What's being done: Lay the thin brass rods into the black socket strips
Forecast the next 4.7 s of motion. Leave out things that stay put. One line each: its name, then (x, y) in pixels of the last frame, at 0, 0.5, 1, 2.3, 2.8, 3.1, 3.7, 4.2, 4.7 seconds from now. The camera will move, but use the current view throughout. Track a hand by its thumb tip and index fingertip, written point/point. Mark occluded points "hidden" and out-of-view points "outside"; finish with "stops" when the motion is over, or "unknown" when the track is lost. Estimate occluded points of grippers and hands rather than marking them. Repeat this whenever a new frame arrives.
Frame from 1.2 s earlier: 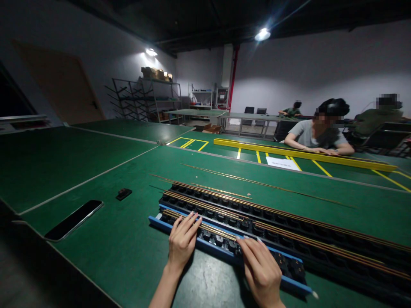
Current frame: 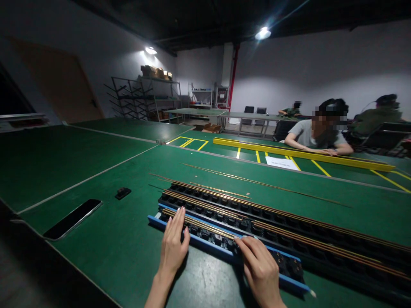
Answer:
left hand: (185, 229)/(185, 211) (180, 231)/(180, 213) (179, 230)/(180, 212) (180, 231)/(180, 213) (183, 233)/(184, 213) (206, 250)/(219, 229) stops
right hand: (250, 255)/(236, 240) (251, 255)/(236, 240) (249, 255)/(236, 239) (246, 253)/(235, 241) (246, 252)/(236, 241) (245, 252)/(235, 241) (245, 251)/(235, 241) (248, 252)/(243, 241) (253, 255)/(248, 246)

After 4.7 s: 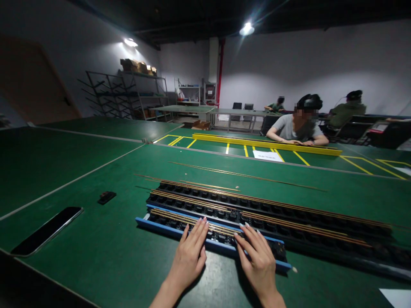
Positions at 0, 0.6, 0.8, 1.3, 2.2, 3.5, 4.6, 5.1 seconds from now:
left hand: (198, 246)/(209, 225) (197, 246)/(209, 225) (197, 246)/(209, 225) (196, 247)/(209, 225) (195, 247)/(209, 225) (204, 232)/(213, 215) (203, 229)/(213, 215) (202, 229)/(212, 213)
right hand: (240, 243)/(235, 236) (258, 241)/(253, 227) (250, 242)/(248, 223) (211, 240)/(218, 217) (215, 239)/(216, 220) (219, 238)/(216, 220) (211, 243)/(211, 225) (212, 243)/(211, 224)

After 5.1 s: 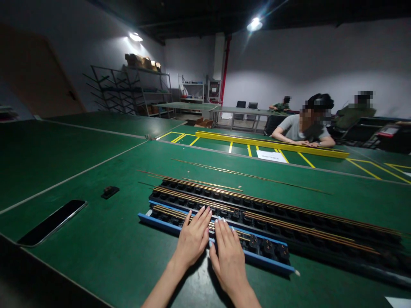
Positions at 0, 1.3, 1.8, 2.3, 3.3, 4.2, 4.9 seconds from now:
right hand: (215, 243)/(214, 224) (216, 239)/(224, 219) (214, 236)/(224, 218) (217, 238)/(222, 219) (216, 239)/(221, 219) (215, 242)/(217, 222) (215, 242)/(216, 221)

